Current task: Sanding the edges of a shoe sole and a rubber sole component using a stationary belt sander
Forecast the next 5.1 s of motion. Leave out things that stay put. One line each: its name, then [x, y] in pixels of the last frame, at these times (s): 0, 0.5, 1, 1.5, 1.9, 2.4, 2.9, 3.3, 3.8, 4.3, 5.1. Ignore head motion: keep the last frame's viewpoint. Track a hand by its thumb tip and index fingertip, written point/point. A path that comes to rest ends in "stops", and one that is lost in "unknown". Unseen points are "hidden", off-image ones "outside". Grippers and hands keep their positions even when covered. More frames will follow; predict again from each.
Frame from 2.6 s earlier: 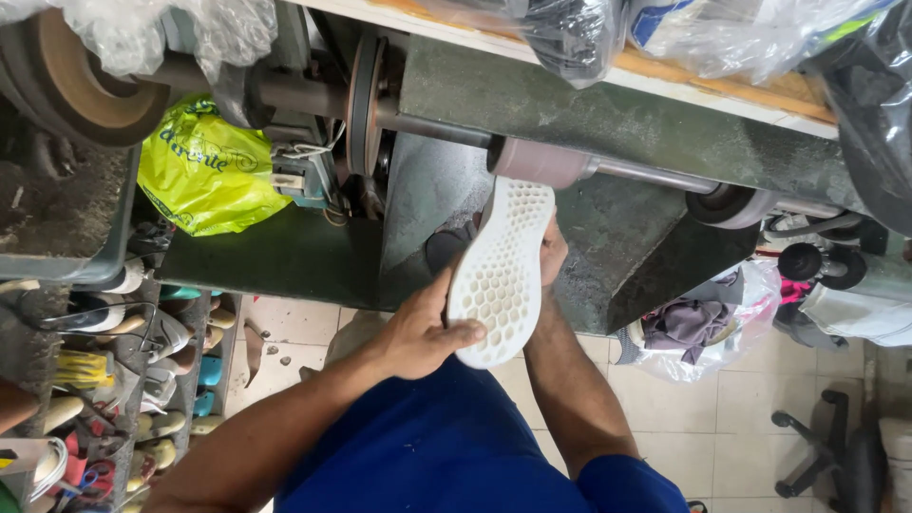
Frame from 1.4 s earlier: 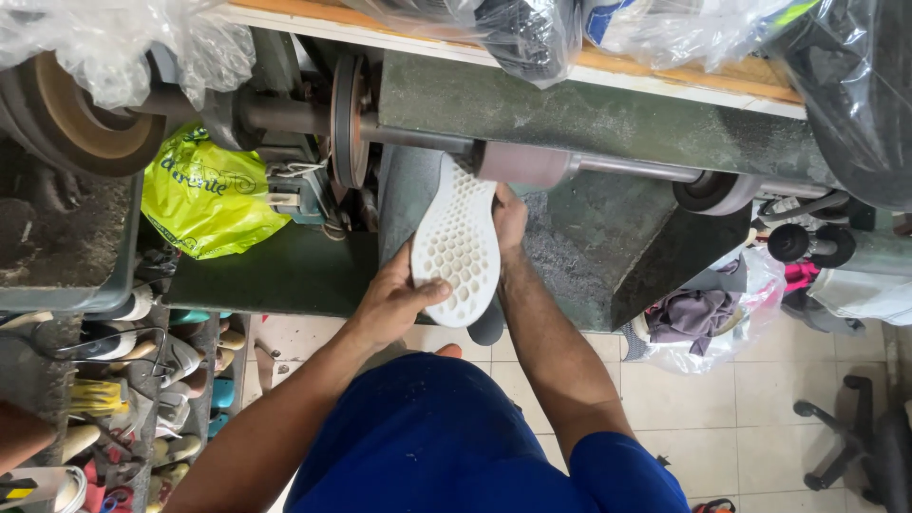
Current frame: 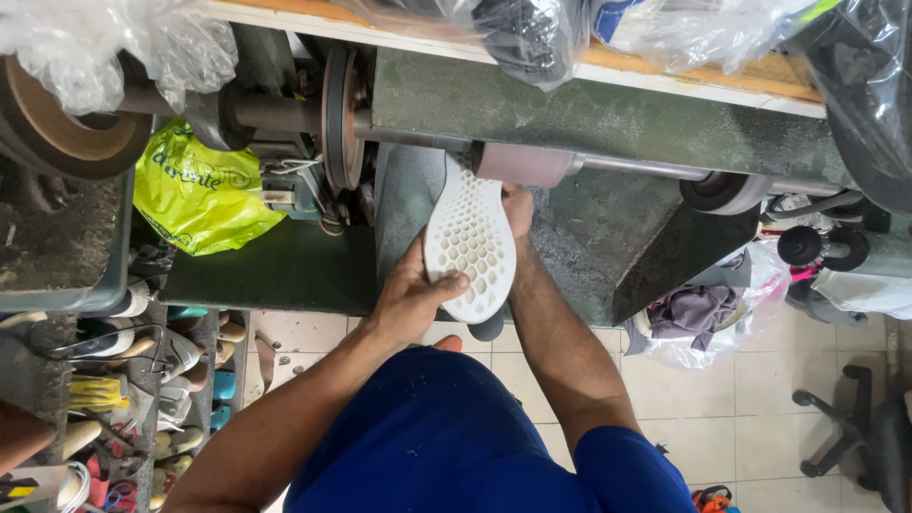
black sneaker with white honeycomb sole: [469, 228] [463, 204] [471, 269] [483, 279] [500, 246] [513, 203] [502, 247] [499, 263] [476, 202] [504, 249] [525, 233]
left hand: [474, 276]/[457, 229] [467, 230]/[453, 195] [470, 340]/[457, 267] [470, 360]/[448, 278] [485, 313]/[480, 251] [507, 229]/[499, 202] [458, 277]/[476, 240] [436, 222]/[459, 195] [421, 162]/[454, 153] [447, 201]/[482, 193] [468, 183]/[506, 184]
right hand: [482, 191]/[476, 191] [490, 177]/[467, 177] [511, 202]/[476, 202] [530, 217]/[502, 208] [531, 200]/[502, 188] [544, 166]/[518, 152] [578, 230]/[550, 205] [494, 340]/[552, 285] [458, 256]/[504, 220] [483, 324]/[550, 286] [498, 290]/[568, 261]

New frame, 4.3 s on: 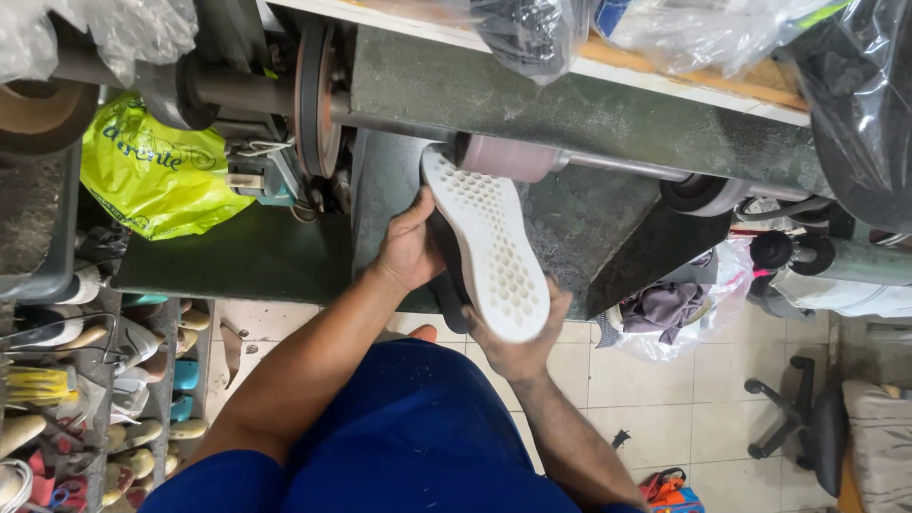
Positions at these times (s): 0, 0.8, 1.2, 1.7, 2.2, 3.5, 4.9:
black sneaker with white honeycomb sole: [489, 239] [511, 223] [491, 195] [513, 218] [524, 294] [501, 199] [486, 238]
left hand: [431, 187]/[467, 181] [453, 169]/[492, 171] [453, 154]/[483, 158] [457, 165]/[483, 164] [456, 207]/[502, 209] [464, 144]/[480, 150] [438, 168]/[466, 165]
right hand: [465, 315]/[534, 278] [482, 281]/[553, 253] [458, 231]/[499, 204] [473, 274]/[546, 250] [500, 373]/[577, 328] [461, 232]/[502, 207] [445, 316]/[496, 264]

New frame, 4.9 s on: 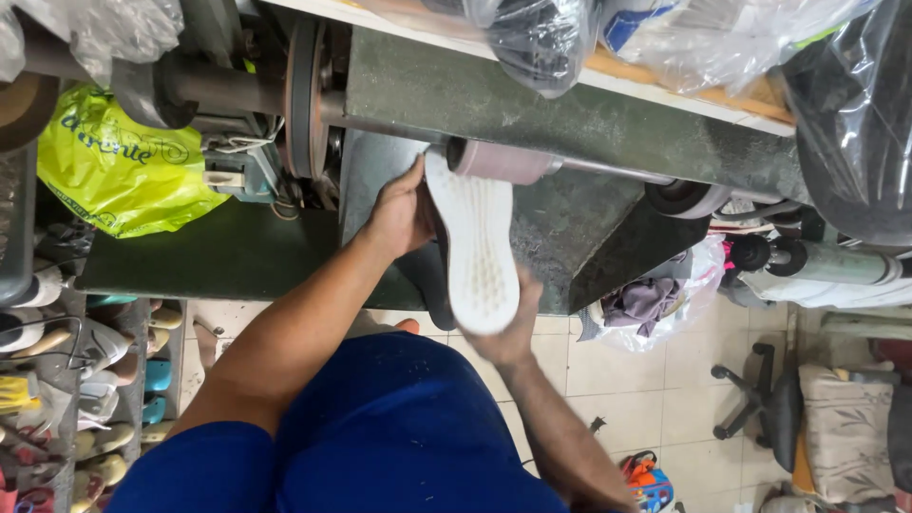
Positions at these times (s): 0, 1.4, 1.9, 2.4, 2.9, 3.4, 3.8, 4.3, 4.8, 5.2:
black sneaker with white honeycomb sole: [475, 235] [465, 255] [455, 186] [497, 304] [491, 300] [481, 247] [487, 235] [491, 246] [491, 248] [461, 264]
left hand: [425, 163]/[453, 160] [410, 194]/[430, 170] [400, 136]/[421, 132] [466, 276]/[479, 235] [503, 340]/[485, 247] [482, 266]/[463, 185] [473, 229]/[466, 169] [468, 215]/[472, 174] [471, 211]/[477, 172] [438, 218]/[442, 173]
right hand: [436, 316]/[486, 263] [450, 343]/[491, 289] [443, 234]/[491, 205] [496, 377]/[533, 314] [494, 350]/[532, 275] [471, 281]/[492, 202] [477, 265]/[503, 183] [477, 271]/[515, 202] [473, 270]/[515, 204] [462, 259]/[491, 213]

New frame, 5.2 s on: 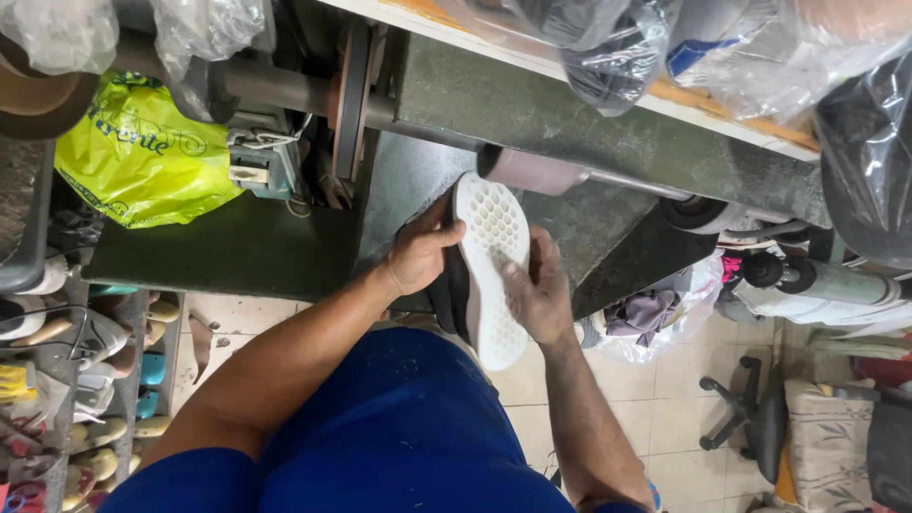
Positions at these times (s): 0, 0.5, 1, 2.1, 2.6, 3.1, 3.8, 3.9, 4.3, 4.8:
black sneaker with white honeycomb sole: [489, 271] [490, 282] [474, 288] [460, 214] [503, 282] [510, 231] [484, 196] [492, 212] [492, 273] [484, 257]
left hand: [469, 225]/[472, 181] [471, 208]/[493, 179] [451, 217]/[473, 185] [427, 169]/[426, 143] [475, 247]/[467, 189] [479, 209]/[477, 164] [448, 166]/[444, 155] [452, 185]/[444, 171] [435, 307]/[438, 256] [492, 326]/[475, 256]
right hand: [492, 266]/[519, 223] [517, 266]/[526, 232] [496, 276]/[520, 230] [499, 202]/[472, 200] [484, 442]/[545, 322] [476, 292]/[553, 260] [470, 228]/[514, 214] [484, 267]/[525, 241] [559, 261]/[564, 234] [517, 200]/[490, 180]

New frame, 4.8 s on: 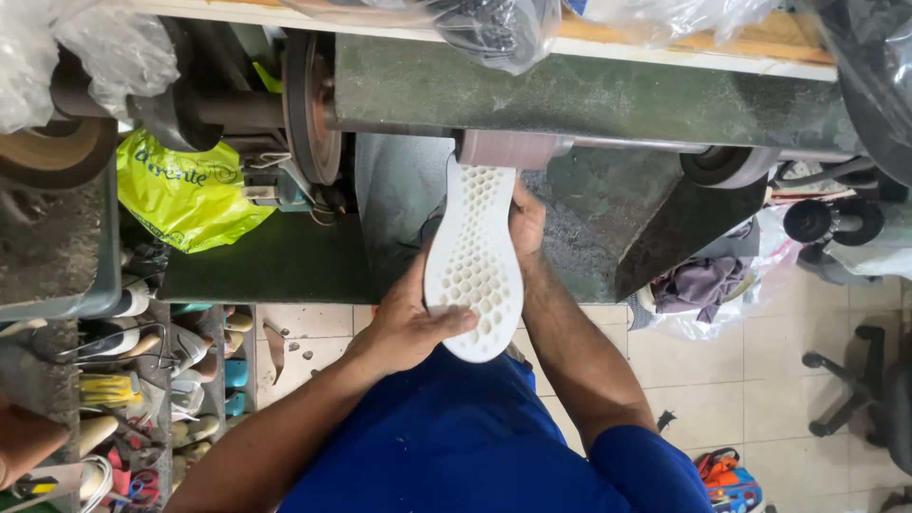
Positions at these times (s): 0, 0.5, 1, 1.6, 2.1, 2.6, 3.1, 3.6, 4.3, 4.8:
black sneaker with white honeycomb sole: [476, 248] [473, 200] [493, 282] [502, 412] outside outside outside outside outside outside
left hand: [473, 319]/[456, 249] [490, 219]/[463, 185] [494, 392]/[458, 283] [467, 401]/[469, 331] outside outside outside [905, 252]/[910, 229] outside outside
right hand: [514, 185]/[484, 168] [522, 173]/[495, 156] [544, 230]/[523, 210] [529, 475]/[566, 405] outside/[703, 488] outside [907, 467]/outside outside outside outside

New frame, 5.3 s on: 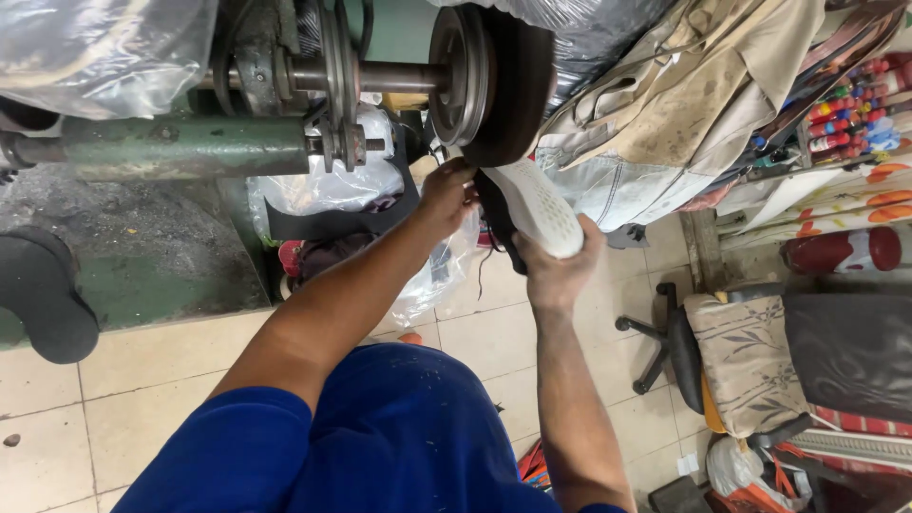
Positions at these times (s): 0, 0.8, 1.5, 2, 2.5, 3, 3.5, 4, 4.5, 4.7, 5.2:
black sneaker with white honeycomb sole: [527, 202] [467, 180] [464, 205] [455, 243] [487, 197] [472, 210] [476, 194] [546, 241] [481, 188] [475, 211] [466, 228]
left hand: [476, 162]/[473, 163] [410, 168]/[409, 167] [472, 225]/[461, 196] [469, 280]/[443, 229] [500, 217]/[482, 188] [407, 218]/[407, 177] [407, 171]/[388, 155] [483, 204]/[485, 153] [414, 160]/[412, 151] [419, 227]/[429, 190] [470, 280]/[435, 211]
right hand: [503, 227]/[573, 208] [478, 218]/[524, 169] [485, 182]/[485, 160] [481, 175]/[467, 156] [503, 166]/[491, 155] [520, 224]/[523, 171] [499, 220]/[531, 187] [537, 292]/[611, 271] [500, 216]/[545, 186] [530, 192]/[535, 160] [494, 184]/[479, 166]

